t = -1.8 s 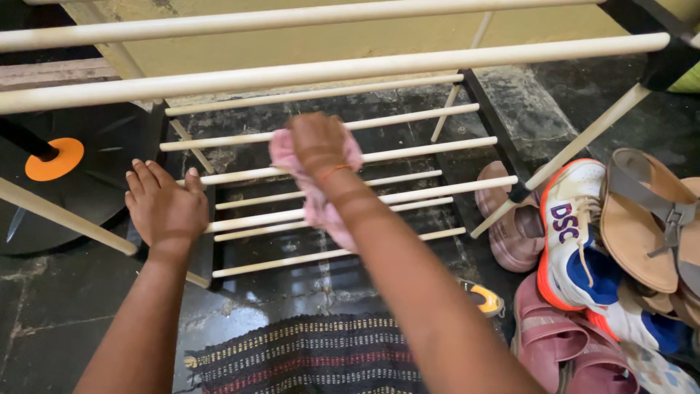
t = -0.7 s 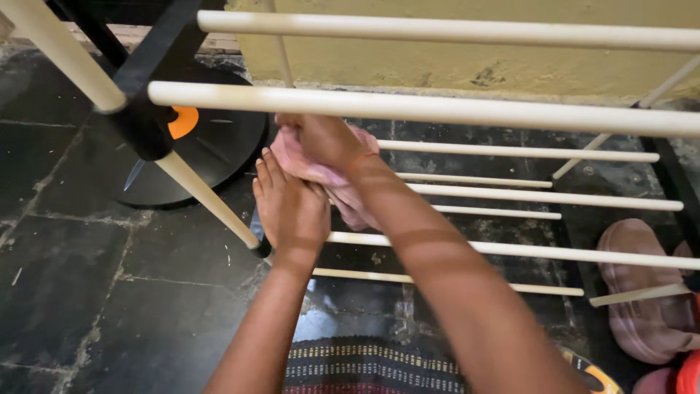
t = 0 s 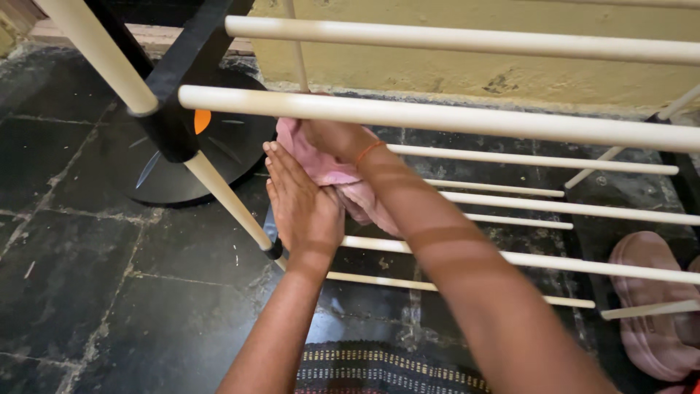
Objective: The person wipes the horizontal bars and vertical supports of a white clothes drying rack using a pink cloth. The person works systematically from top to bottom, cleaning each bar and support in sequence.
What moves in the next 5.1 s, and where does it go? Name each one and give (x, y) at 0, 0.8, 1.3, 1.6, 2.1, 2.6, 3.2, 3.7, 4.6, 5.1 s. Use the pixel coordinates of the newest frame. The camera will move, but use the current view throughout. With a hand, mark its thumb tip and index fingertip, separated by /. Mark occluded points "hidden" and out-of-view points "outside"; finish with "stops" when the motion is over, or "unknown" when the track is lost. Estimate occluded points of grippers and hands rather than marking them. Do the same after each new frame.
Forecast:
pink cloth: (331, 173) (456, 184) (337, 164) (408, 166) (591, 180) (541, 169) (595, 184) (587, 176) (583, 232) outside
left hand: (323, 177)/(271, 145) (320, 177)/(282, 144) (321, 177)/(284, 145) (318, 179)/(284, 147) (334, 182)/(300, 153) (483, 203)/(457, 168) (482, 202)/(459, 168) (482, 200)/(458, 167) (487, 225)/(464, 185) (538, 293)/(518, 247)
right hand: (300, 118)/(287, 114) (395, 127)/(395, 118) (325, 108)/(323, 99) (408, 113)/(407, 104) (603, 140)/(604, 133) (528, 127)/(517, 122) (622, 138)/(626, 131) (595, 153)/(596, 142) (607, 216)/(591, 200) outside

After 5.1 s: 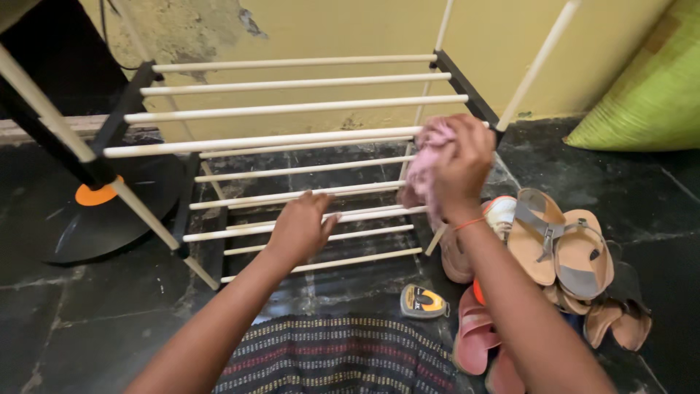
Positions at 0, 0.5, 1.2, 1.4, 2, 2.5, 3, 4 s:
pink cloth: (427, 162) (377, 176) (412, 153) (324, 164) (366, 166) (273, 237) (234, 231) (267, 271)
left hand: (338, 217)/(328, 198) (294, 166)/(279, 137) (313, 177)/(287, 131) (307, 179)/(287, 133) (251, 189)/(225, 151) (179, 230)/(152, 226) (186, 247)/(167, 235) (222, 281)/(220, 278)
right hand: (454, 147)/(445, 124) (380, 141)/(375, 134) (421, 110)/(416, 107) (340, 131)/(329, 110) (384, 148)/(374, 129) (276, 233)/(268, 217) (217, 259)/(210, 249) (239, 270)/(238, 255)

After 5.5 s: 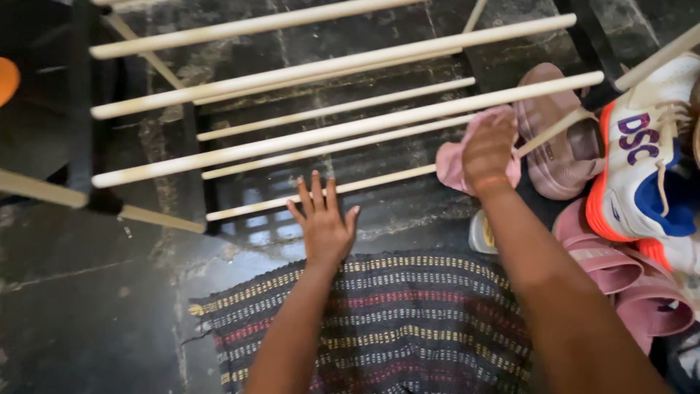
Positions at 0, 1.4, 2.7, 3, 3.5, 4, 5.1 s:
pink cloth: (468, 155) (448, 176) (468, 132) (417, 145) (456, 157) (280, 158) (334, 129)
left hand: (357, 206)/(329, 179) (392, 212)/(373, 182) (398, 215)/(379, 182) (393, 219)/(370, 186) (305, 206)/(257, 180) (279, 209)/(236, 184) (279, 207)/(248, 180)
right hand: (476, 154)/(489, 119) (471, 148)/(479, 119) (454, 113)/(449, 106) (357, 149)/(354, 144) (438, 134)/(438, 129) (267, 157)/(265, 152) (296, 136)/(294, 130)

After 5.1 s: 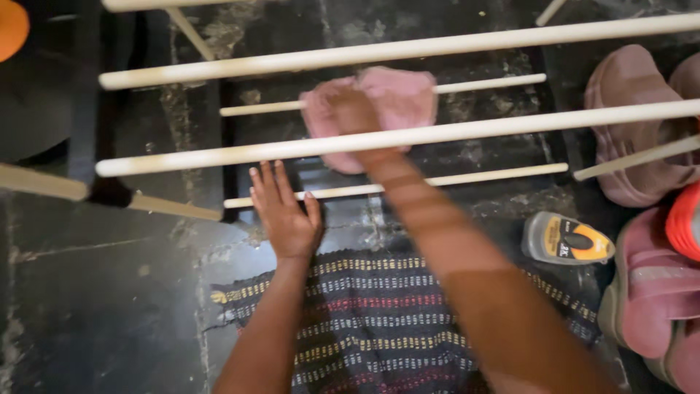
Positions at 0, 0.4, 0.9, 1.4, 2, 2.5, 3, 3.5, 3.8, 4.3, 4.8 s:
pink cloth: (374, 109) (336, 118) (308, 118) (501, 105) (518, 75) (367, 78) (363, 84) (328, 86) (375, 78) (405, 76) (377, 89)
right hand: (330, 114)/(329, 107) (308, 112)/(305, 104) (244, 113)/(241, 107) (450, 97)/(450, 95) (488, 57)/(495, 58) (301, 68)/(309, 78) (294, 77)/(304, 68) (257, 81)/(257, 67) (315, 70)/(316, 53) (346, 74)/(353, 51) (309, 103)/(316, 87)

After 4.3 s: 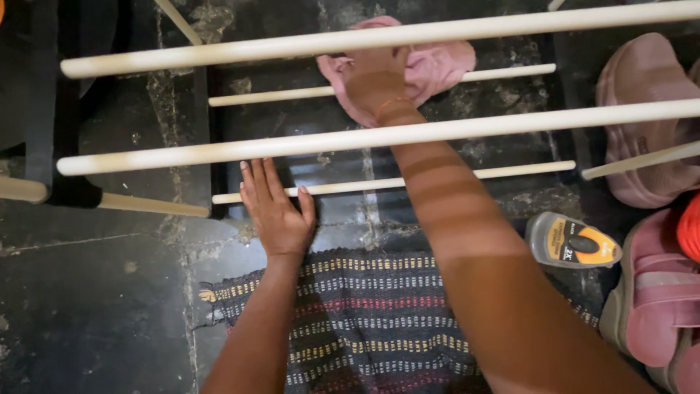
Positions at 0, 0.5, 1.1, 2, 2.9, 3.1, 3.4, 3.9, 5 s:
pink cloth: (402, 68) (374, 81) (417, 89) (506, 85) (350, 84) (282, 89) (267, 93) (276, 92) (242, 121)
left hand: (300, 188)/(263, 155) (298, 189)/(261, 159) (294, 189)/(260, 159) (294, 190)/(260, 160) (300, 191)/(259, 159) (302, 190)/(255, 161) (307, 191)/(253, 160) (303, 189)/(253, 162) (313, 191)/(281, 168)
right hand: (341, 65)/(349, 40) (301, 94)/(308, 77) (368, 105)/(375, 94) (509, 85)/(552, 58) (314, 53)/(318, 45) (225, 67)/(227, 58) (200, 71)/(199, 60) (211, 57)/(208, 44) (214, 165)/(198, 159)

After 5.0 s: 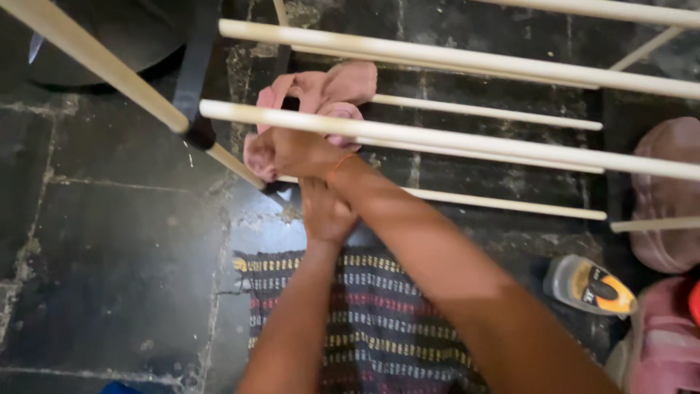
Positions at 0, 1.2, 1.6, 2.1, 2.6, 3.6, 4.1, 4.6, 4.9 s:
pink cloth: (312, 109) (365, 139) (473, 164) (494, 166) (486, 170) hidden hidden hidden hidden
left hand: (363, 189)/(339, 161) (355, 214)/(357, 175) (399, 227)/(397, 181) (392, 230)/(390, 178) (408, 231)/(396, 178) unknown
right hand: (277, 144)/(264, 135) (370, 203)/(364, 194) (456, 211)/(460, 196) (515, 203)/(514, 192) (463, 208)/(468, 195) unknown

